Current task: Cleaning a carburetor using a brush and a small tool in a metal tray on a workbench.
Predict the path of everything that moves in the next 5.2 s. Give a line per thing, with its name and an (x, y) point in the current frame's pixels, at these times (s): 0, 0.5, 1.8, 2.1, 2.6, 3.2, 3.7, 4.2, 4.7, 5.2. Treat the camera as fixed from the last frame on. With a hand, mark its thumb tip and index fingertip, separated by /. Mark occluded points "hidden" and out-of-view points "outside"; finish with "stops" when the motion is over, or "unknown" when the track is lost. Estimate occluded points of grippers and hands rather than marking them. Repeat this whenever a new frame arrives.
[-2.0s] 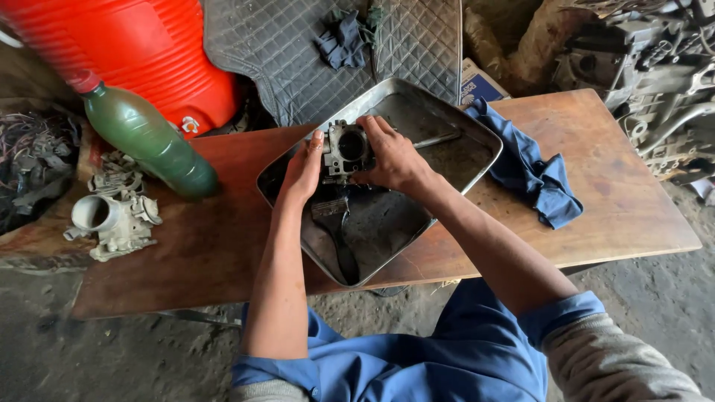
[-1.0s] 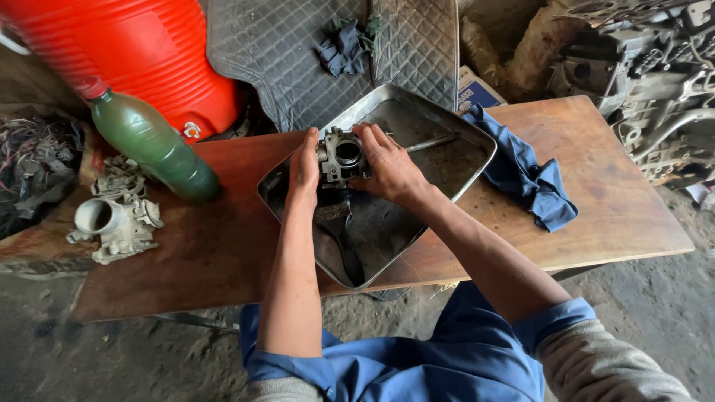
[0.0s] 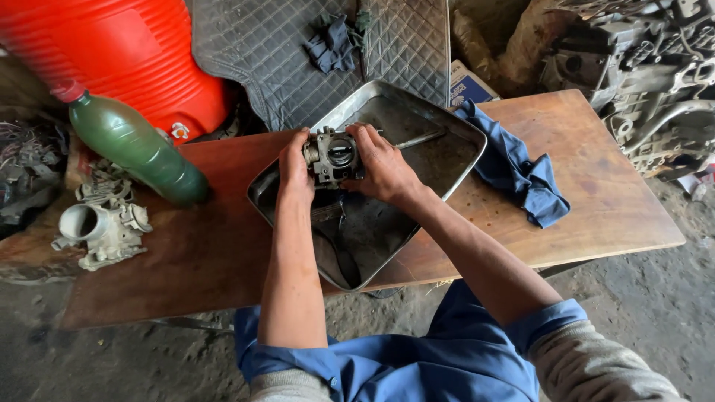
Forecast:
grey metal carburetor body: (334, 156) (338, 157) (345, 157) (345, 159) (349, 158) stops
small thin toothbrush-like tool: (419, 140) (419, 140) (409, 154) (385, 171) (371, 171) (371, 174) (377, 173) (374, 173) stops
left hand: (309, 126)/(316, 134) (312, 124)/(319, 130) (322, 120)/(327, 140) (324, 123)/(328, 143) (330, 122)/(334, 142) (330, 121)/(334, 141) (333, 120)/(335, 141) stops
right hand: (343, 190)/(347, 132) (344, 189)/(352, 132) (432, 169)/(431, 154) (408, 188)/(391, 172) (383, 190)/(380, 187) (384, 180)/(370, 175) (392, 189)/(387, 182) (391, 197)/(383, 185) (391, 202)/(387, 195) (378, 187)/(371, 179)

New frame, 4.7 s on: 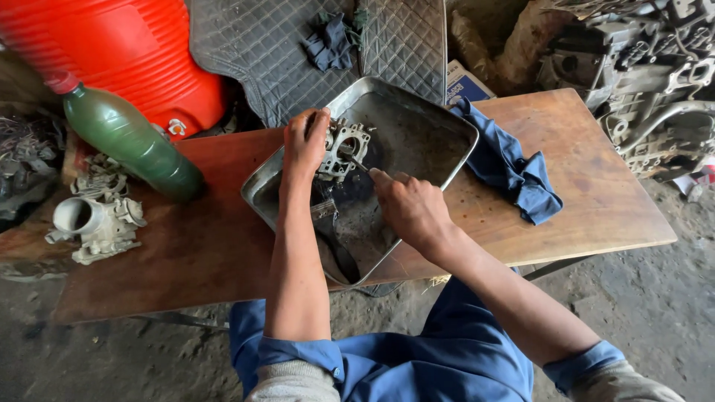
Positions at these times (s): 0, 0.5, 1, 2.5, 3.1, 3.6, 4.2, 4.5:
small thin toothbrush-like tool: (363, 168) (360, 169) (360, 167) (355, 160) (348, 153) (360, 162) (348, 155) (358, 158)
left hand: (326, 113)/(327, 136) (327, 111)/(327, 134) (324, 112)/(325, 135) (320, 110)/(328, 103) stops
right hand: (382, 197)/(379, 190) (370, 182)/(363, 174) (377, 193)/(369, 174) (366, 182)/(355, 162) (350, 169)/(345, 154) (374, 187)/(369, 173) (354, 178)/(351, 163) (367, 183)/(364, 167)

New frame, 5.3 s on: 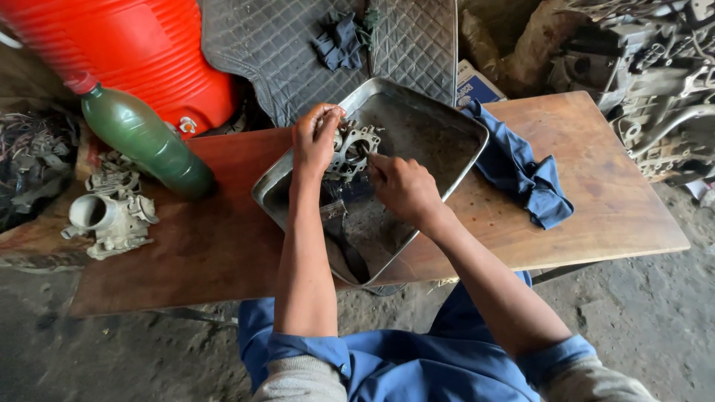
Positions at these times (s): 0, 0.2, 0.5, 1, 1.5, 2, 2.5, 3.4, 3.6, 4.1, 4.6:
small thin toothbrush-like tool: (366, 154) (361, 156) (370, 158) (370, 160) (364, 161) (366, 156) (399, 164) (362, 173) (371, 176) (363, 175) (361, 173)
right hand: (372, 173)/(368, 162) (366, 174)/(360, 160) (376, 181)/(372, 166) (375, 180)/(372, 165) (371, 183)/(365, 168) (369, 174)/(368, 162) (412, 177)/(409, 169) (371, 186)/(365, 183) (379, 189)/(380, 186) (374, 184)/(365, 181) (371, 180)/(360, 181)

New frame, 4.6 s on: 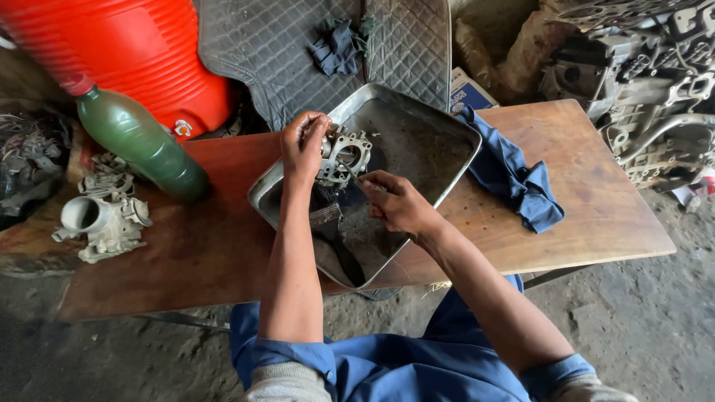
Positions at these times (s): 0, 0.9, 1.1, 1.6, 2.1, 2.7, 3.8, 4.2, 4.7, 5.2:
small thin toothbrush-like tool: (356, 178) (352, 177) (347, 170) (356, 172) (359, 168) (362, 173) (387, 179) (356, 156) (364, 166) (363, 159)
right hand: (367, 185)/(356, 186) (357, 186)/(354, 184) (354, 179)/(349, 180) (362, 189)/(362, 182) (366, 188)/(369, 179) (372, 191)/(377, 186) (397, 191)/(399, 186) (372, 179)/(360, 162) (388, 194)/(367, 172) (387, 183)/(366, 162)

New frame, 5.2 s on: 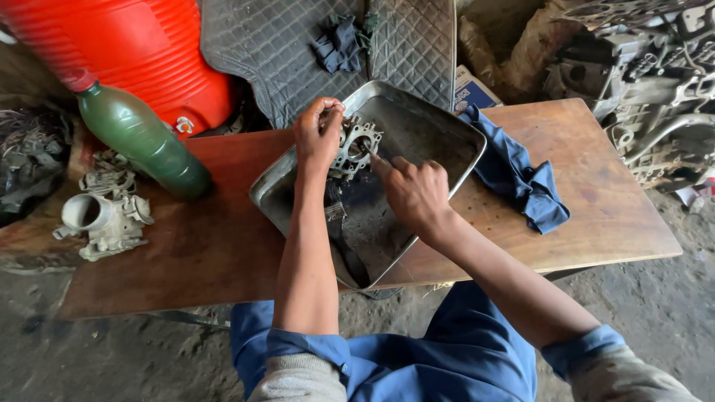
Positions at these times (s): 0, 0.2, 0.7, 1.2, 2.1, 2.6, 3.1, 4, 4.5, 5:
small thin toothbrush-like tool: (370, 154) (368, 152) (364, 148) (365, 146) (369, 145) (367, 146) (382, 155) (398, 172) (419, 187) (441, 202)
left hand: (338, 108)/(343, 107) (337, 108)/(342, 107) (337, 107)/(342, 108) (334, 106)/(340, 107) (335, 107)/(340, 108) (335, 108)/(342, 108) (335, 108)/(341, 109) (347, 116)/(336, 100) (349, 121)/(333, 112) (333, 123)/(327, 121)
right hand: (394, 179)/(373, 157) (393, 179)/(372, 157) (390, 167)/(373, 158) (390, 164)/(369, 157) (385, 167)/(387, 168) (389, 167)/(371, 152) (395, 179)/(396, 180) (405, 185)/(403, 178) (348, 164)/(359, 112) (345, 168)/(369, 129)

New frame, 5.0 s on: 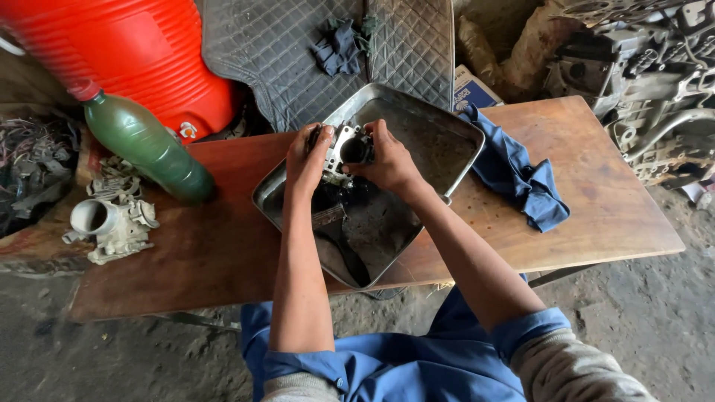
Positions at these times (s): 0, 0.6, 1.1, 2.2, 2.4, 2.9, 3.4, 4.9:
grey metal carburetor body: (347, 154) (354, 157) (352, 156) (348, 161) (351, 159) (351, 160) (359, 162) (364, 170)
small thin toothbrush-like tool: (446, 200) (446, 200) (446, 200) (446, 200) (446, 200) (446, 200) hidden (379, 156)
left hand: (331, 126)/(325, 124) (343, 119)/(329, 134) (342, 123)/(324, 138) (357, 120)/(339, 134) (360, 120)/(346, 131) (367, 127)/(338, 126) (384, 135)/(356, 129) (393, 142)/(357, 121)
right hand: (344, 170)/(367, 132) (345, 174)/(378, 145) (341, 173)/(374, 149) (354, 167)/(365, 131) (357, 163)/(368, 130) (354, 165)/(370, 137) (414, 181)/(413, 161) (395, 175)/(380, 166)

